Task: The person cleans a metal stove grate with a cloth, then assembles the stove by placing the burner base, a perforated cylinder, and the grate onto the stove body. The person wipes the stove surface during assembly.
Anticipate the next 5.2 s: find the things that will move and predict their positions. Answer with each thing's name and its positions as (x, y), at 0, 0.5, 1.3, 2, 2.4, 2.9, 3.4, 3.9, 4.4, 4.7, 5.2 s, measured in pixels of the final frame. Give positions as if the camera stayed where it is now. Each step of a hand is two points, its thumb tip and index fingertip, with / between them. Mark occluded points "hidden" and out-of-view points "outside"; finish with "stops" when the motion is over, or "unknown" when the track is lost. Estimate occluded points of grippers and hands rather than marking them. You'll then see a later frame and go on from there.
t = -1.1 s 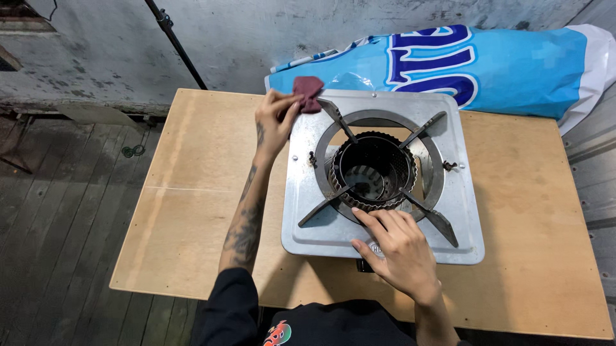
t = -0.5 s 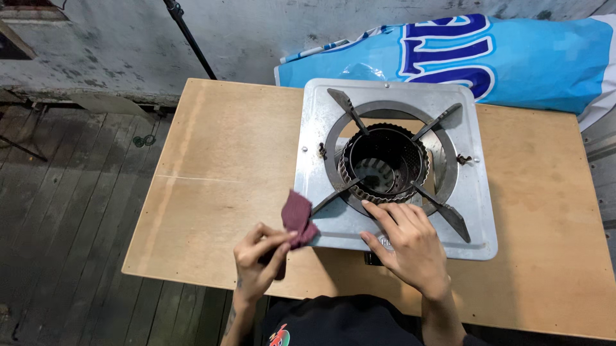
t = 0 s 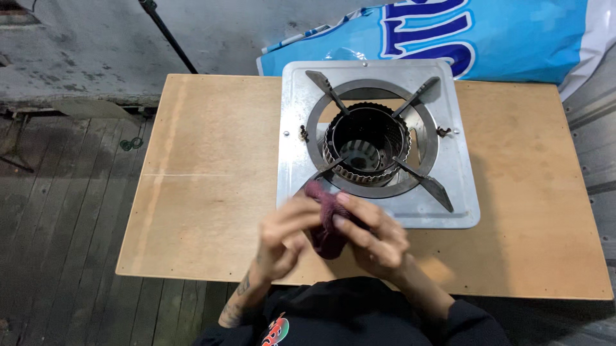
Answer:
maroon cloth: (327, 219) (336, 197) (450, 170) (452, 163) (456, 140) (450, 116) (500, 150) (442, 95) (437, 80) (459, 119) (473, 209)
left hand: (307, 228)/(325, 211) (316, 182)/(323, 162) (381, 233)/(389, 168) (389, 222)/(388, 167) (400, 228)/(388, 165) (398, 228)/(391, 168) (401, 232)/(394, 168) (397, 225)/(388, 165) stops
right hand: (337, 222)/(334, 214) (353, 237)/(331, 209) (461, 193)/(462, 173) (454, 180)/(449, 159) (463, 153)/(458, 128) (453, 116)/(446, 101) (517, 149)/(525, 144) (449, 99)/(439, 84) (441, 85)/(440, 68) (459, 128)/(464, 113) (474, 219)/(477, 202)

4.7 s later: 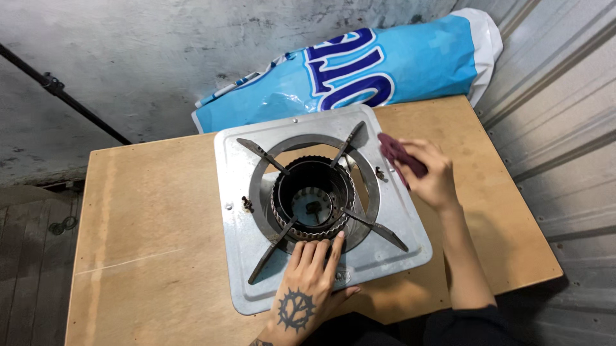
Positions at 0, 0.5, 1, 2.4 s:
maroon cloth: (398, 156) (432, 248) (376, 118) (449, 239)
left hand: (359, 294)/(337, 230) (360, 292)/(338, 230) (360, 293)/(338, 233) (370, 307)/(348, 242)
right hand: (401, 164)/(402, 150) (436, 256)/(434, 242) (377, 124)/(376, 110) (443, 242)/(465, 236)

